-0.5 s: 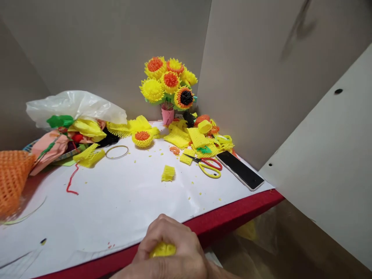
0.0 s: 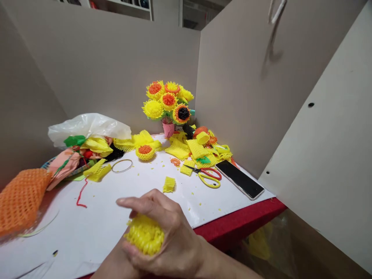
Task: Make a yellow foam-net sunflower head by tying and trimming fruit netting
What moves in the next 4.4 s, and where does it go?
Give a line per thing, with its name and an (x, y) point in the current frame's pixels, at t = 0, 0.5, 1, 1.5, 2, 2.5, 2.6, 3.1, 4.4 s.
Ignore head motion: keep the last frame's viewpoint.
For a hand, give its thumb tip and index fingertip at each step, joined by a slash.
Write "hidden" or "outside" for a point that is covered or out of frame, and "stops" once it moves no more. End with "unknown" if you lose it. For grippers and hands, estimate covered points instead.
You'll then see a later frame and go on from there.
rolled yellow foam-net flower head: (145, 234) (144, 204) (145, 199) (146, 206) (149, 204) (146, 207) (145, 207) (148, 202) (158, 222)
right hand: (120, 250)/(117, 201) (174, 168)/(157, 180) (149, 209)/(156, 168) (148, 222)/(151, 183) (133, 229)/(143, 171) (135, 211)/(129, 198) (135, 211)/(130, 198) (142, 197)/(139, 186) (179, 195)/(170, 183)

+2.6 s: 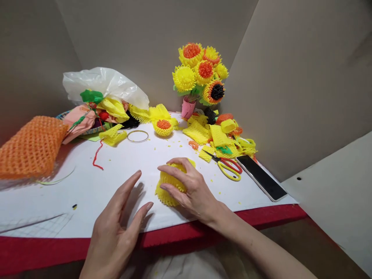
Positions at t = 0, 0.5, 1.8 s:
rolled yellow foam-net flower head: (173, 184) (176, 179) (195, 204)
left hand: (150, 201)/(140, 175) (141, 211)/(137, 191) (191, 217)/(187, 177)
right hand: (162, 185)/(156, 170) (171, 172)/(168, 160) (222, 181)/(205, 165)

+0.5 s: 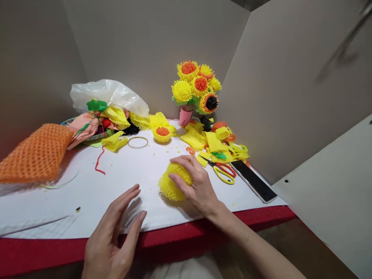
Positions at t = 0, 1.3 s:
rolled yellow foam-net flower head: (176, 181) (192, 202)
left hand: (143, 211)/(139, 192) (189, 215)/(185, 177)
right hand: (171, 175)/(168, 164) (216, 181)/(201, 168)

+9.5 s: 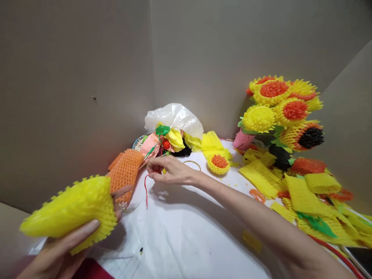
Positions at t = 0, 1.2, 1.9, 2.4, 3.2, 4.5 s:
rolled yellow foam-net flower head: (76, 213) (71, 206) (105, 187) (138, 168) (161, 181) (138, 196)
small red yarn ball with loose strand: (166, 144) (166, 152) (166, 176) (165, 194) (186, 190) hidden
flared yellow foam-net offcut: (164, 170) (170, 201) (178, 231) stops
left hand: (102, 220)/(90, 195) (80, 221)/(95, 190) (128, 195)/(127, 180) (147, 178)/(142, 164) (145, 184)/(148, 179) (153, 211)/(155, 190)
right hand: (152, 175)/(154, 176) (145, 179)/(143, 182) (134, 196)/(133, 197) (146, 196)/(144, 201) (158, 212)/(159, 220) (171, 196)/(173, 201)

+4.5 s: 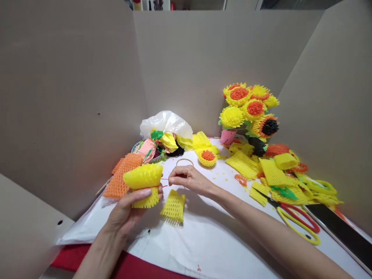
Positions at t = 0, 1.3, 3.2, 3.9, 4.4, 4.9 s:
rolled yellow foam-net flower head: (144, 183) (149, 196) hidden (132, 206) (135, 207) (123, 203)
left hand: (156, 190)/(156, 179) (161, 204)/(156, 191) unknown
right hand: (168, 181)/(170, 185) (184, 174)/(192, 183) (156, 185)/(160, 189) (164, 195)/(167, 200) (164, 204)/(161, 195) (181, 193)/(172, 191)

